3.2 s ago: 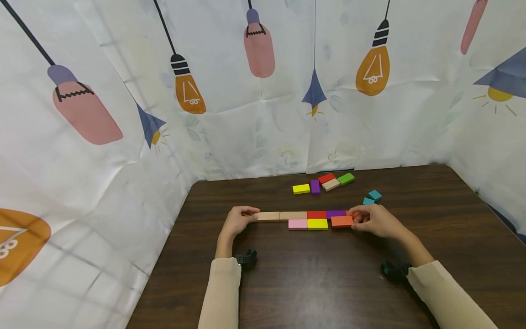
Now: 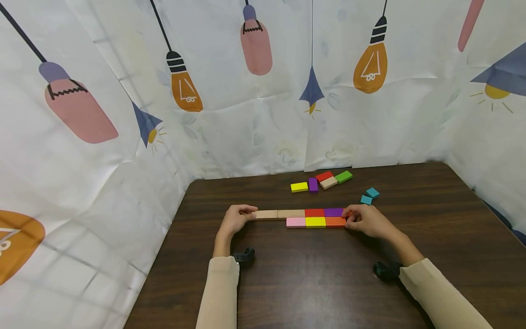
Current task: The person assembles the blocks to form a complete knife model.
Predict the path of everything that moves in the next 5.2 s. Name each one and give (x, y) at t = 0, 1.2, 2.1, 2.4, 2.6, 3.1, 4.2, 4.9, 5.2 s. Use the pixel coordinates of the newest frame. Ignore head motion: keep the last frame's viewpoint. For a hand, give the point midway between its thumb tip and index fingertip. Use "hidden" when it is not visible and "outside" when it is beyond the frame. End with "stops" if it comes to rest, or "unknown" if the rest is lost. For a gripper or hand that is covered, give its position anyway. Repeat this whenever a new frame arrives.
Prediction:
green block: (344, 176) (344, 176) (344, 176) (344, 176) (344, 176) (344, 177) (345, 187) (343, 185) (345, 189)
right hand: (339, 224) (348, 204) (344, 179) (344, 177) (343, 176) (342, 178) (344, 186) (343, 187) (347, 192)

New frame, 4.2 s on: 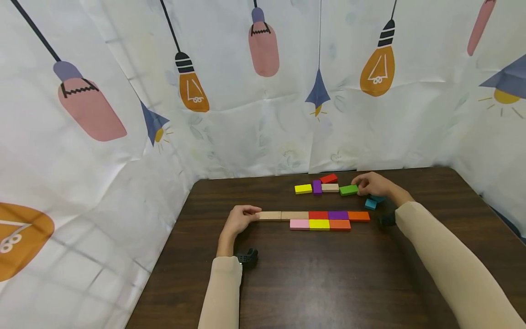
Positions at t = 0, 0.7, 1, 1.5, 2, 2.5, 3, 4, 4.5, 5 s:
green block: (349, 190) (348, 188) (350, 192) (352, 210) (346, 226) (333, 234) (319, 235) (314, 237) (310, 235) (305, 234)
right hand: (349, 189) (348, 190) (352, 195) (355, 213) (348, 229) (335, 236) (321, 238) (313, 239) (309, 238) (305, 236)

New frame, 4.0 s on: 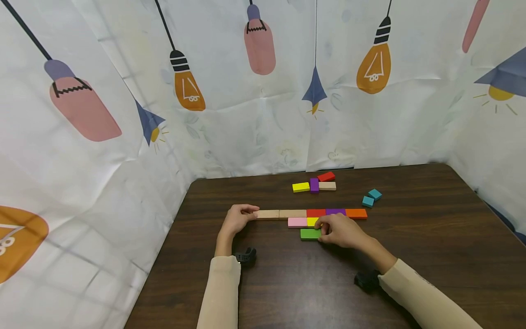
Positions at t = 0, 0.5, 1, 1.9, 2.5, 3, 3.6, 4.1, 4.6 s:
green block: (311, 235) (308, 233) (303, 232) (299, 232) stops
right hand: (311, 237) (307, 236) (303, 235) (298, 235) (297, 235) (297, 235) (311, 207) (328, 187) (328, 187)

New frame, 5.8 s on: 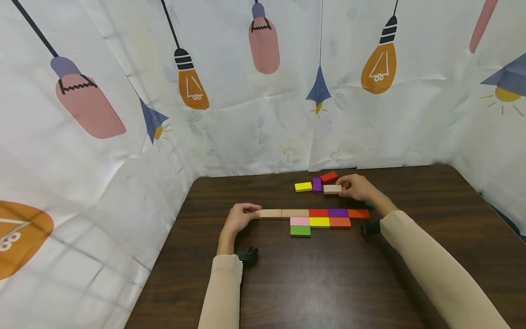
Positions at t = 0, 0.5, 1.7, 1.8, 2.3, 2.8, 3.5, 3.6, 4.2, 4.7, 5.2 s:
short plain wooden block: (333, 189) (335, 191) (333, 222) (332, 224) (330, 231) (329, 233) (328, 234) (328, 234) (324, 233) stops
right hand: (332, 191) (334, 194) (334, 225) (332, 227) (330, 234) stops

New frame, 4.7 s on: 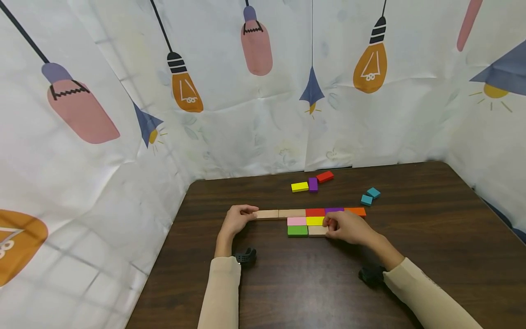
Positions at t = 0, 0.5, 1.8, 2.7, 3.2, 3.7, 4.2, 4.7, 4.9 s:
right hand: (319, 234) (319, 234) (315, 198) (321, 178) (321, 177) (323, 181) (325, 187) (329, 184) (330, 185)

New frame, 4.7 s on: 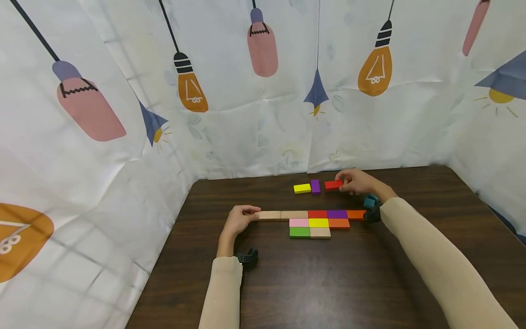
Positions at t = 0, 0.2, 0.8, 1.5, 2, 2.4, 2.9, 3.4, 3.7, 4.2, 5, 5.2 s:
red block: (334, 185) (335, 185) (342, 197) (345, 212) (345, 223) (346, 229) (347, 232) (348, 232) (349, 232) (349, 233) (343, 232) (342, 232)
right hand: (332, 186) (333, 187) (341, 200) (344, 217) (345, 227) (346, 232) (346, 234) (348, 235) (348, 235) (350, 236) (345, 235) (345, 235)

